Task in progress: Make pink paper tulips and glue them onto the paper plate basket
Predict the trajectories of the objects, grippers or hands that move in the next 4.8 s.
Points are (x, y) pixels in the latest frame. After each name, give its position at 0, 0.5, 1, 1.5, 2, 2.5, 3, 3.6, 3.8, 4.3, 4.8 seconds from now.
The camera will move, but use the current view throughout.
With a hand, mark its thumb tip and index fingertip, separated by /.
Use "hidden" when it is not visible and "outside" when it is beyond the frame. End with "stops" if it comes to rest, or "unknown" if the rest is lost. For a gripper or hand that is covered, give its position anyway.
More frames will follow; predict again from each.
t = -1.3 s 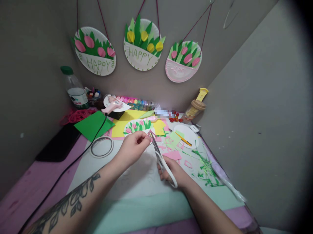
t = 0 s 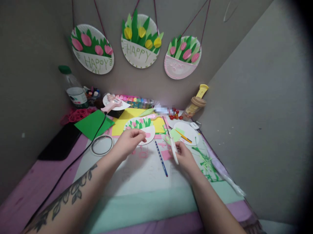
small pink paper tulip piece: (147, 135) (141, 143) (143, 153) (141, 151) (142, 152) (142, 150) (144, 149) (145, 150) (145, 150) (146, 149) (144, 146)
left hand: (146, 135)/(145, 141) (141, 143)/(139, 149) (141, 151)/(141, 157) (140, 150)/(139, 154) (142, 151)/(141, 157) (142, 153)/(141, 151) (142, 152)/(142, 153) (144, 152)/(142, 154) (145, 152)/(143, 154) (144, 150)/(134, 151) (141, 147)/(130, 149)
right hand: (169, 150)/(171, 148) (179, 150)/(180, 150) (145, 153)/(145, 155) (145, 153)/(143, 150) (144, 151)/(144, 152) (145, 150)/(145, 151) (146, 150)/(147, 150) (147, 150)/(150, 152) (147, 150)/(150, 152) (148, 148)/(155, 148) (147, 147)/(149, 143)

